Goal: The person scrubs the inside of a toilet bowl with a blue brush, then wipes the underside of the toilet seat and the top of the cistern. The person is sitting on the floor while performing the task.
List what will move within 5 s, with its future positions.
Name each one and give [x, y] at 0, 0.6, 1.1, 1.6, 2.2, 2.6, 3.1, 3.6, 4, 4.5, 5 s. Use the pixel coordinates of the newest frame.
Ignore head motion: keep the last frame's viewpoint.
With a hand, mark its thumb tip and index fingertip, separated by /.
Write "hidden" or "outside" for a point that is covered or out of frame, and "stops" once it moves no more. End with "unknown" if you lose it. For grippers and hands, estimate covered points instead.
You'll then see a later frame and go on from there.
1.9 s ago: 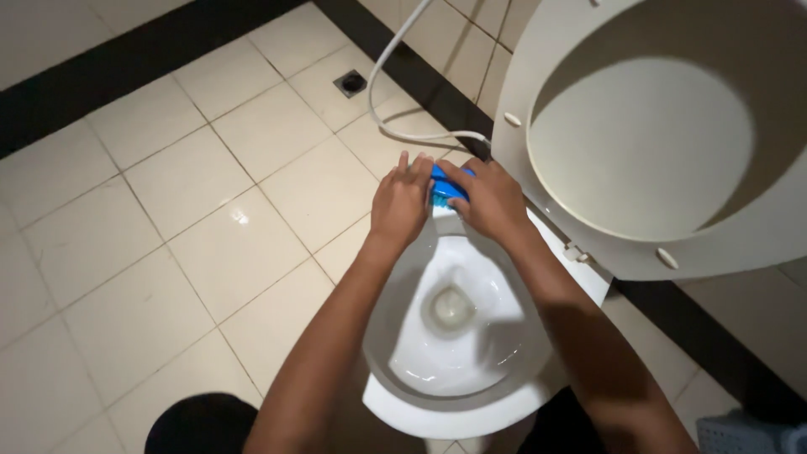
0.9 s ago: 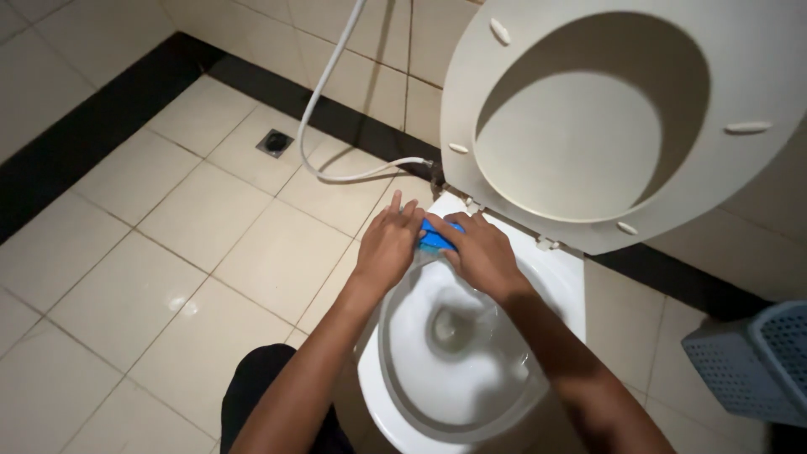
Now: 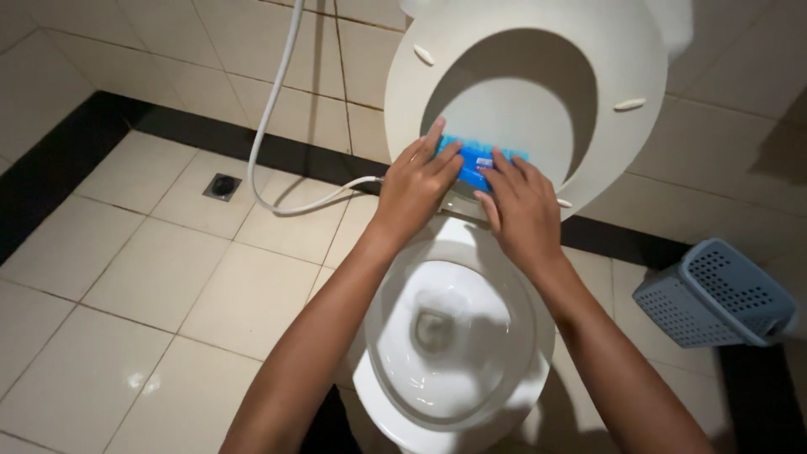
blue scrub brush: [477, 163] [485, 170] [510, 84] [492, 160] [509, 71] [472, 150] [513, 91] [482, 160] [508, 120] [486, 150] [498, 111]
left hand: [451, 172]/[456, 159] [456, 189]/[465, 175] [474, 106]/[496, 78] [462, 178]/[473, 163] [463, 93]/[483, 62] [439, 178]/[451, 154] [473, 113]/[491, 89] [448, 181]/[459, 162] [467, 143]/[486, 118] [447, 170]/[462, 149] [457, 134]/[474, 108]
right hand: [479, 196]/[487, 170] [485, 199]/[488, 185] [515, 113]/[516, 88] [506, 193]/[512, 173] [521, 104]/[528, 83] [486, 184]/[491, 171] [525, 131]/[533, 113] [491, 193]/[500, 183] [515, 160]/[524, 144] [495, 183]/[502, 172] [508, 150]/[516, 131]

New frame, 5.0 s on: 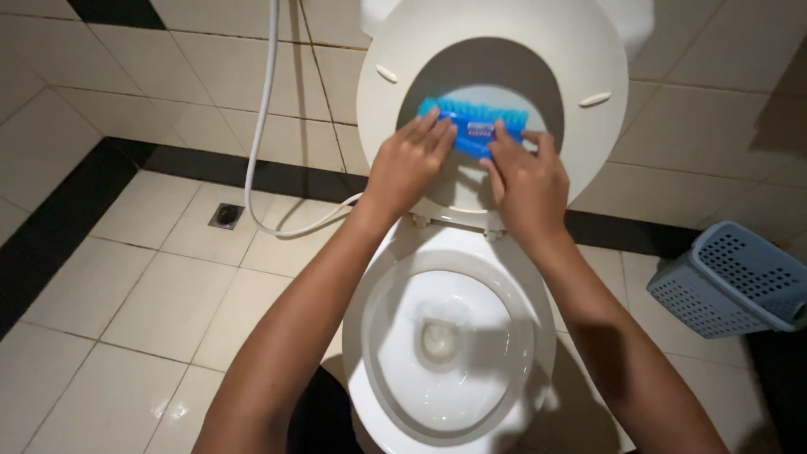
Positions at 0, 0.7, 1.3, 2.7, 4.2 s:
blue scrub brush: [473, 126] [468, 113] [452, 176] [483, 123] [460, 127]
left hand: [436, 152]/[450, 125] [429, 133]/[443, 104] [423, 193]/[430, 174] [445, 141]/[455, 122] [422, 153]/[435, 126]
right hand: [486, 163]/[492, 145] [478, 155]/[485, 134] [462, 213]/[468, 192] [498, 165]/[498, 142] [476, 165]/[474, 141]

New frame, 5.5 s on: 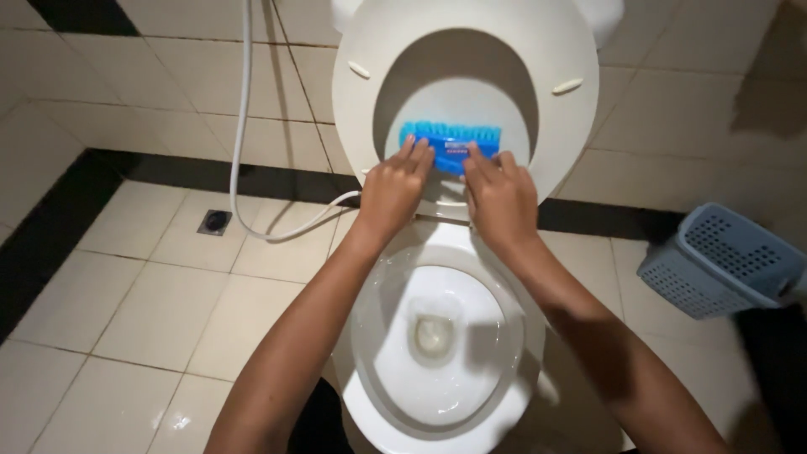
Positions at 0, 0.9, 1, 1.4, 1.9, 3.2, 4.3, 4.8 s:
blue scrub brush: [450, 145] [460, 98] [450, 118] [438, 158] [442, 154] [421, 149] [422, 76] [478, 68]
left hand: [413, 171]/[427, 148] [424, 120]/[437, 95] [417, 144]/[426, 120] [406, 183]/[416, 162] [411, 178]/[419, 159] [399, 177]/[403, 164] [407, 132]/[407, 85] [462, 127]/[468, 77]
right hand: [466, 181]/[466, 165] [470, 141]/[477, 112] [462, 159]/[467, 134] [454, 192]/[454, 175] [456, 191]/[458, 174] [441, 183]/[441, 159] [438, 125]/[435, 92] [499, 113]/[509, 94]

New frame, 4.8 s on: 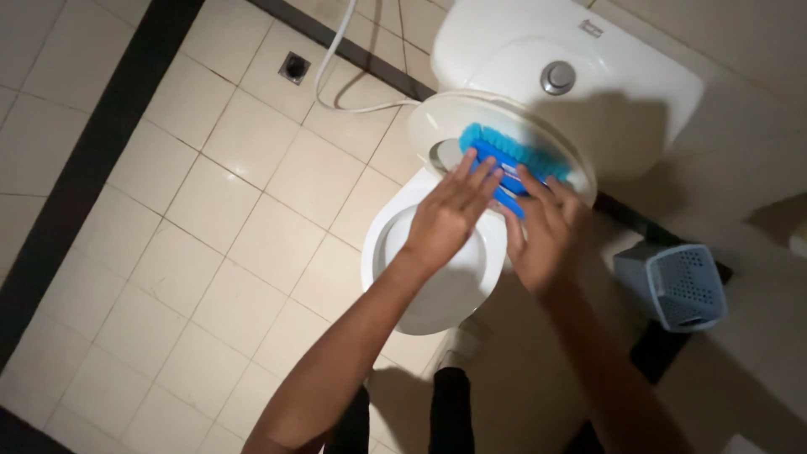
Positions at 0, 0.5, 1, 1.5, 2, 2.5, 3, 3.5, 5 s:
blue scrub brush: [511, 165] [494, 144] [517, 150] [516, 157] [496, 156] [510, 156] [499, 149] [516, 146] [508, 134]
left hand: [479, 202]/[498, 171] [470, 180]/[477, 148] [498, 192]/[505, 161] [491, 196]/[505, 169] [475, 193]/[480, 167] [488, 194]/[494, 166] [475, 185]/[482, 157] [501, 185]/[503, 154] [482, 172]/[485, 136]
right hand: [504, 211]/[518, 201] [486, 186]/[495, 170] [514, 197]/[524, 178] [518, 201]/[525, 185] [496, 199]/[502, 181] [511, 199]/[519, 184] [504, 193]/[509, 170] [519, 190]/[528, 174] [510, 175]/[516, 157]

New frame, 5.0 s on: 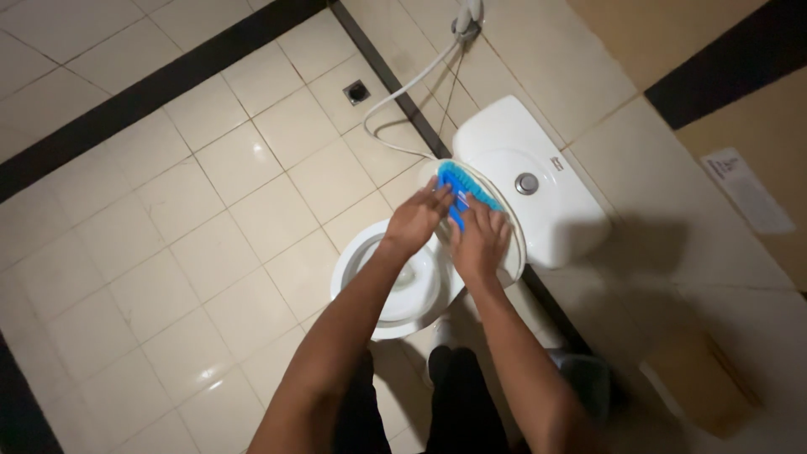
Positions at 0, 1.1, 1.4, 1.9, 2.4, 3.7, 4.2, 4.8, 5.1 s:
blue scrub brush: [463, 195] [460, 215] [473, 230] [442, 202] [424, 195] [402, 197] [397, 227] [423, 251] [436, 268]
left hand: [437, 214]/[450, 191] [437, 231]/[448, 215] [446, 248]/[459, 231] [421, 219]/[431, 202] [402, 211]/[413, 195] [383, 212]/[393, 198] [379, 242]/[388, 229] [402, 258]/[414, 252] [419, 275]/[425, 269]
right hand: [452, 222]/[460, 212] [451, 242]/[460, 233] [463, 259]/[472, 252] [431, 227]/[441, 219] [408, 220]/[417, 210] [389, 220]/[396, 218] [384, 250]/[391, 248] [410, 269]/[419, 263] [422, 286]/[430, 283]

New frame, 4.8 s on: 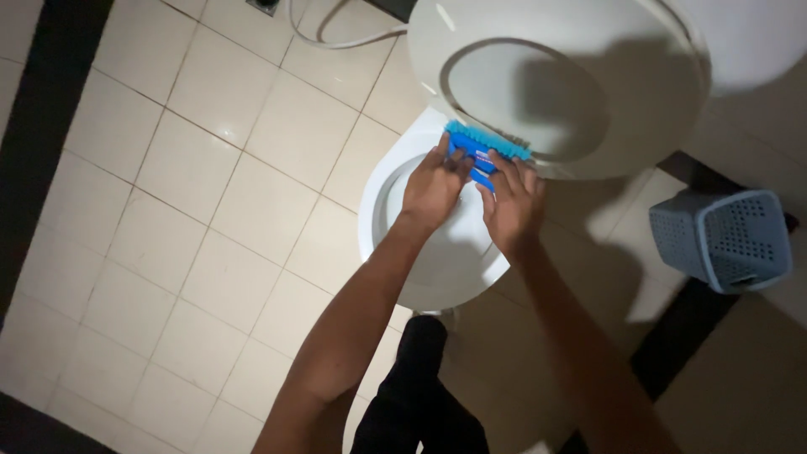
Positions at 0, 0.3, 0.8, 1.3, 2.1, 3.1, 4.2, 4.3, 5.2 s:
blue scrub brush: [484, 151] [515, 166] [571, 165] [595, 168] [576, 171] outside outside outside outside
left hand: [457, 177]/[469, 159] [493, 188]/[497, 174] [552, 199]/[553, 178] [576, 200]/[575, 183] [545, 197]/[545, 186] outside outside outside outside
right hand: [479, 188]/[489, 172] [508, 203]/[519, 193] [572, 213]/[582, 207] [606, 213]/[614, 207] [583, 218]/[595, 200] outside outside outside outside

